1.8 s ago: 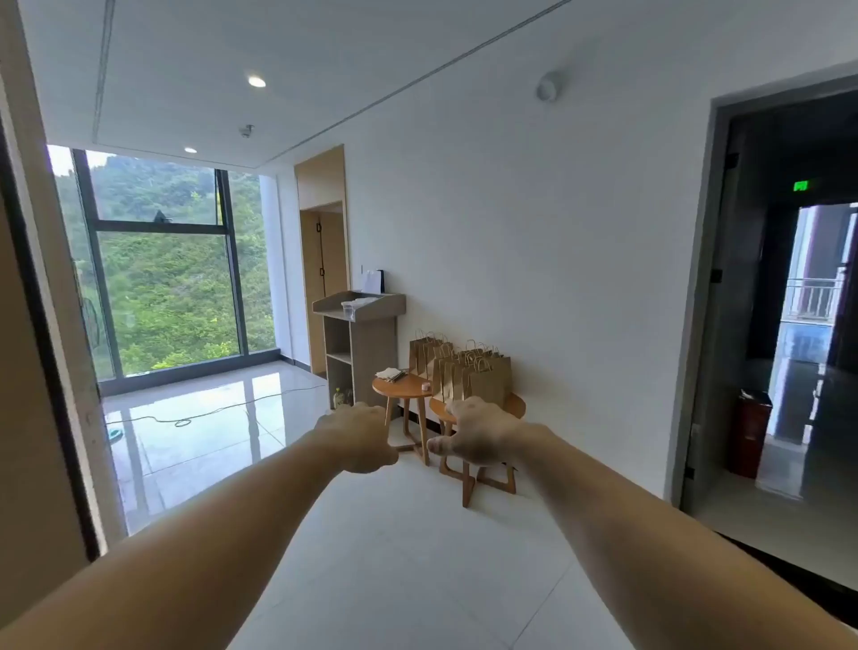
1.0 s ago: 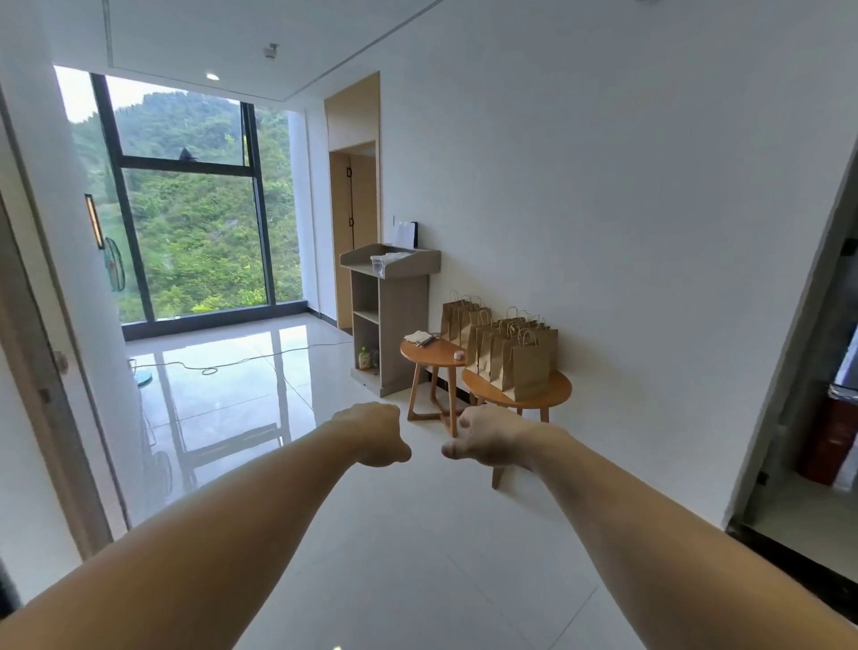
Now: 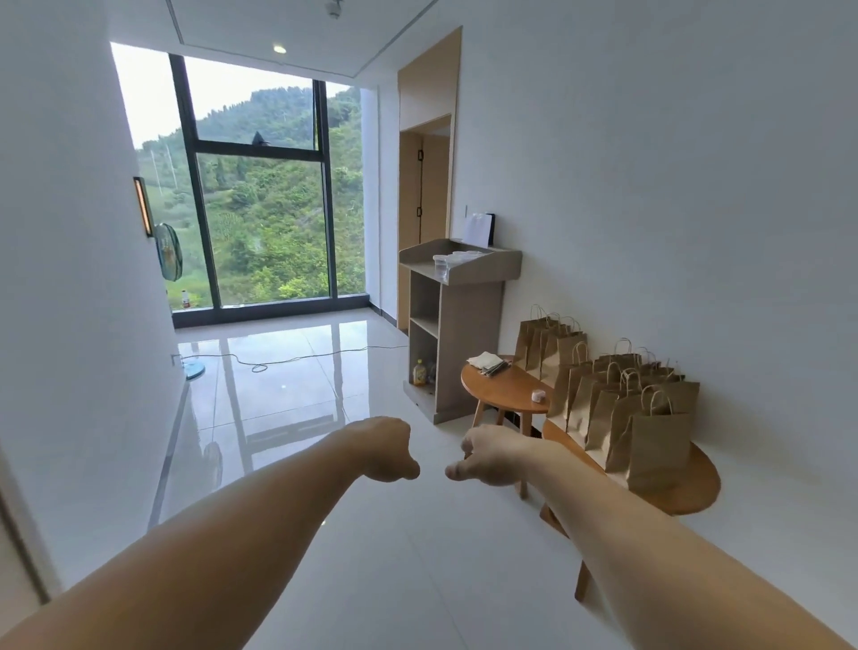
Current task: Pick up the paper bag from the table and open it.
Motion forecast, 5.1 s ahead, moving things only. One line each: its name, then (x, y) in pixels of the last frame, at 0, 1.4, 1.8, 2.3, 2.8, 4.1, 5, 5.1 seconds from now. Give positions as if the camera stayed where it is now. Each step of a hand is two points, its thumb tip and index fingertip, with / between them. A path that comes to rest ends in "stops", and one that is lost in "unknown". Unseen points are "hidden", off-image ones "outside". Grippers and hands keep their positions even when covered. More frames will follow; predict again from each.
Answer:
brown paper bag: (564, 357) (564, 357) (564, 357) (564, 357) (564, 357) (564, 330) (511, 335) (512, 335)
left hand: (415, 463)/(403, 437) (413, 313)/(409, 312) (423, 304)/(418, 304) (468, 303)/(465, 304) (512, 313)/(512, 316) (552, 325)/(552, 328) (509, 343)/(503, 344) (509, 345)/(502, 348)
right hand: (442, 469)/(463, 459) (425, 313)/(435, 316) (430, 305)/(439, 309) (473, 306)/(480, 311) (513, 314)/(519, 319) (573, 332)/(572, 333) (519, 345)/(519, 351) (518, 348)/(517, 353)

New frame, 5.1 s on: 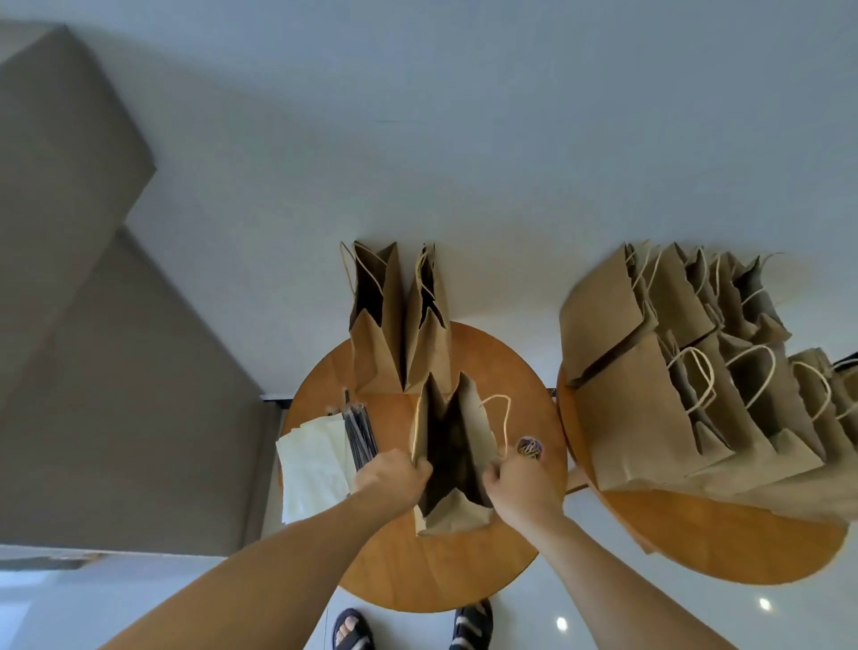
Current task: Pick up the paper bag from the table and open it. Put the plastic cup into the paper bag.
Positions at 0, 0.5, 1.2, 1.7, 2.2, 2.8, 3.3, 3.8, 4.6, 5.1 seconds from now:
brown paper bag: (453, 458) (459, 453) (454, 479) (454, 479) (454, 479) (454, 479) (454, 479) (454, 479) (454, 479) (455, 462)
clear lidded plastic cup: outside outside outside outside outside outside outside outside (463, 317) (456, 355)
left hand: (422, 453)/(412, 478) (389, 450)/(387, 477) (396, 406)/(377, 379) (77, 274)/(33, 222) outside outside outside outside (424, 435)/(410, 394) (428, 443)/(421, 456)
right hand: (482, 460)/(488, 472) (515, 447)/(521, 453) (444, 401)/(459, 353) (164, 301)/(178, 232) outside outside outside outside (439, 308)/(457, 246) (437, 352)/(455, 298)

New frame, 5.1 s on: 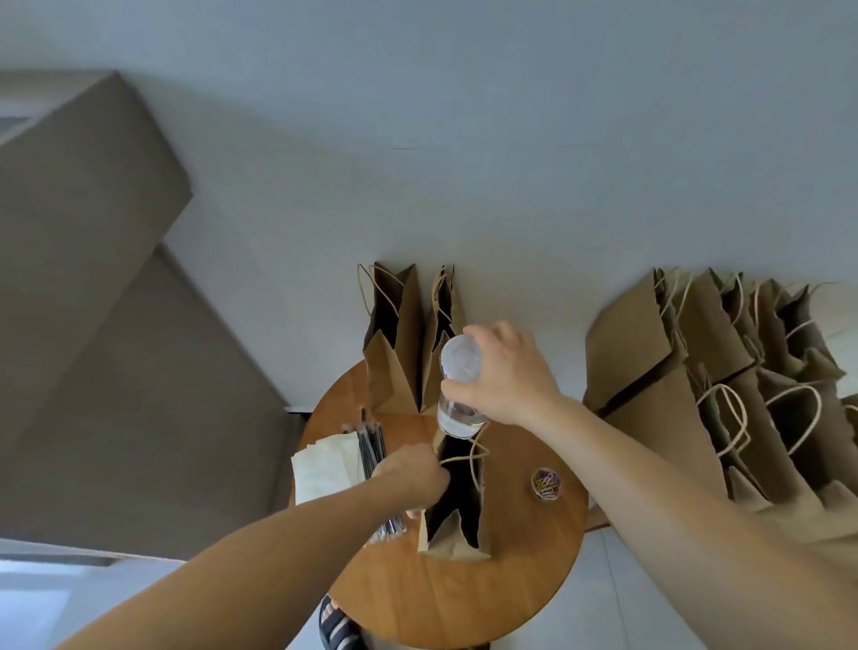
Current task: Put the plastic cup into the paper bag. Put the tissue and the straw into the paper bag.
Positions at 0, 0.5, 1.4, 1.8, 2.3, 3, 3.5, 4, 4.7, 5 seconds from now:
brown paper bag: (457, 499) (460, 486) (461, 469) (474, 462) (463, 477) stops
clear lidded plastic cup: (464, 386) (468, 425) hidden hidden (461, 481) stops
white tissue: (328, 468) (328, 468) (328, 468) (328, 468) (328, 468) (328, 468) (319, 478) (324, 475) (323, 469) (325, 422)
wrapped black straw: hidden hidden hidden hidden hidden hidden hidden hidden (378, 454) (327, 411)
left hand: (436, 474)/(428, 487) (410, 467)/(415, 487) (422, 467)/(417, 468) (432, 458)/(425, 464) (363, 443)/(367, 418) (298, 476)/(298, 466) (299, 474)/(295, 467) (318, 470)/(318, 464) (313, 453)/(313, 452) (315, 416)/(324, 411)
right hand: (444, 382)/(465, 327) (457, 462)/(446, 389) (445, 489)/(446, 449) (454, 488)/(450, 448) (392, 358)/(382, 333) (324, 483)/(352, 467) (338, 482)/(342, 490) (349, 471)/(352, 485) (383, 461)/(386, 469) (326, 429)/(328, 432)

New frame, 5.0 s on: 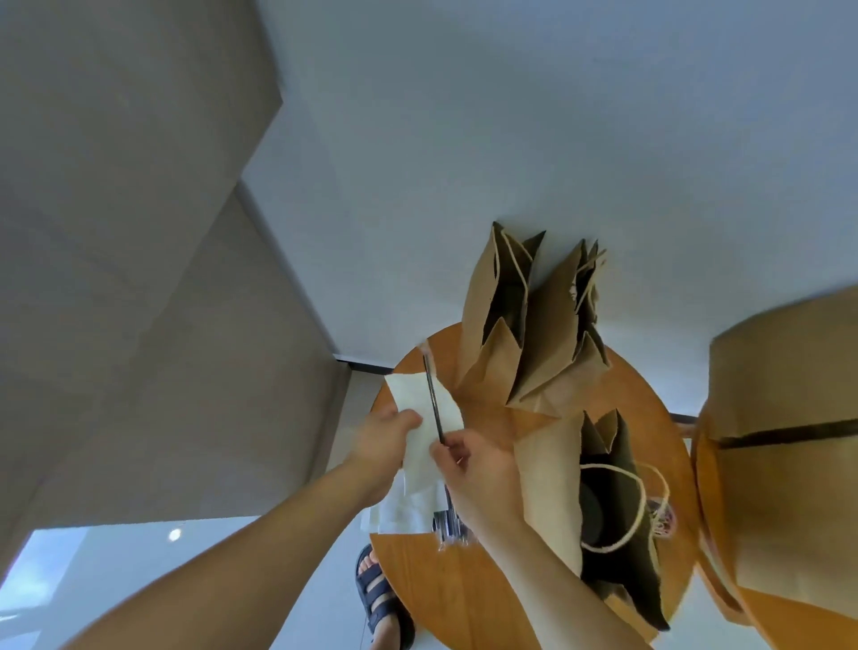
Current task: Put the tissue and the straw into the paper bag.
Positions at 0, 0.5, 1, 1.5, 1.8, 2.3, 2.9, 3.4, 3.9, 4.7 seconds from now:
brown paper bag: (590, 509) (590, 509) (590, 509) (590, 509) (587, 533) (581, 521) (582, 524) (589, 533) (600, 536) (618, 548)
white tissue: (424, 426) (491, 387) (615, 418) (690, 341) (614, 404) (567, 481) hidden hidden (598, 524) hidden
wrapped black straw: (437, 422) (496, 404) (630, 446) (695, 362) (618, 399) (564, 488) hidden hidden (591, 539) hidden
left hand: (414, 419)/(421, 411) (496, 365)/(496, 357) (619, 347)/(619, 343) (566, 574)/(559, 488) (567, 516)/(558, 535) (537, 515)/(550, 535) (535, 527)/(546, 547) (538, 511)/(541, 528) (608, 584)/(561, 512) (568, 544)/(572, 577)
right hand: (431, 441)/(434, 446) (515, 398)/(541, 366) (599, 426)/(601, 389) (683, 352)/(689, 343) (610, 413)/(617, 402) (580, 514)/(576, 506) (550, 487)/(564, 519) (581, 526)/(557, 492) (663, 466)/(635, 475) (649, 517)/(662, 446)

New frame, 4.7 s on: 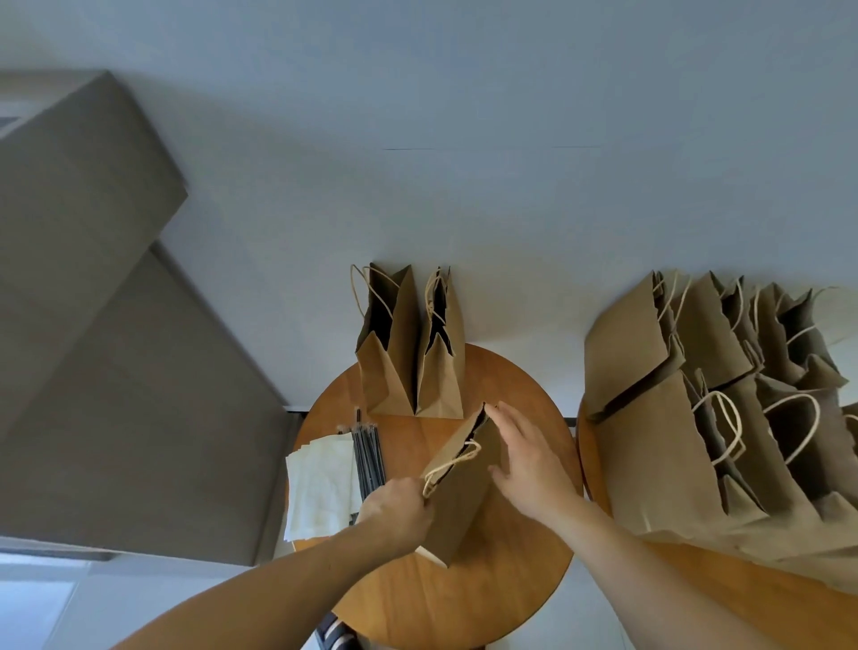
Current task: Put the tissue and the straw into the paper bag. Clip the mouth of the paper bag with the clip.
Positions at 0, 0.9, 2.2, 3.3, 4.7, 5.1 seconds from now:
left hand: (424, 492)/(422, 514) (442, 462)/(426, 488) (442, 462)/(444, 463) (440, 455)/(431, 477) (418, 488)/(411, 460) (395, 490)/(398, 505)
right hand: (488, 462)/(488, 402) (543, 430)/(541, 425) (543, 482)/(542, 480) (449, 452)/(443, 441) (485, 436)/(485, 414) (492, 436)/(493, 432)

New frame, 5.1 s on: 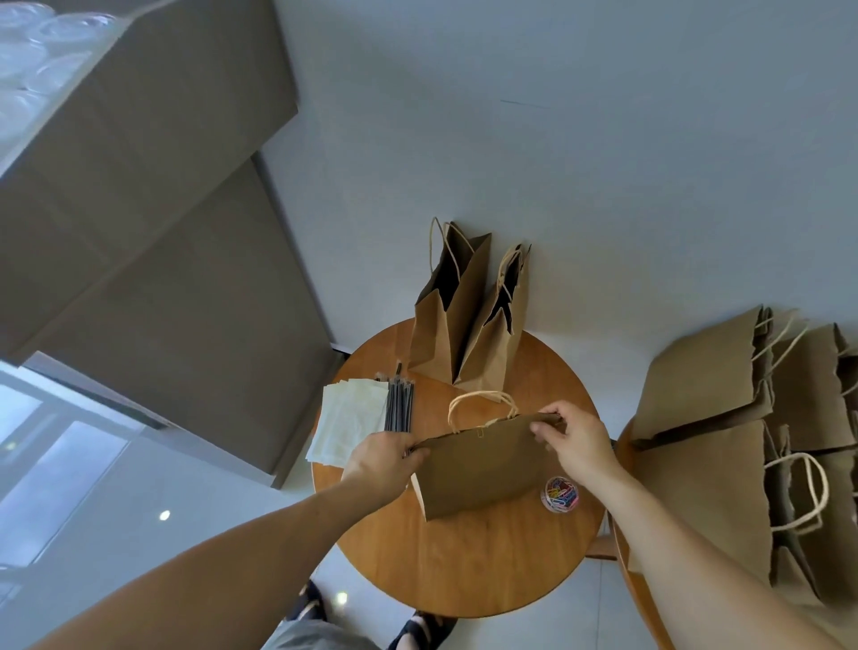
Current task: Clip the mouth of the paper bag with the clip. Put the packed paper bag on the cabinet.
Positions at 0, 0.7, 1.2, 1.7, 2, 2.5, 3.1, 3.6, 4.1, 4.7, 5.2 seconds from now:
brown paper bag: (483, 465) (214, 530) outside outside outside outside outside outside outside outside outside
yellow paper clip: (481, 433) (174, 460) outside hidden outside outside outside outside outside outside outside
left hand: (422, 445)/(421, 460) (90, 484)/(103, 502) unknown
right hand: (531, 425)/(534, 421) (314, 411)/(320, 408) outside outside outside outside outside outside outside outside outside

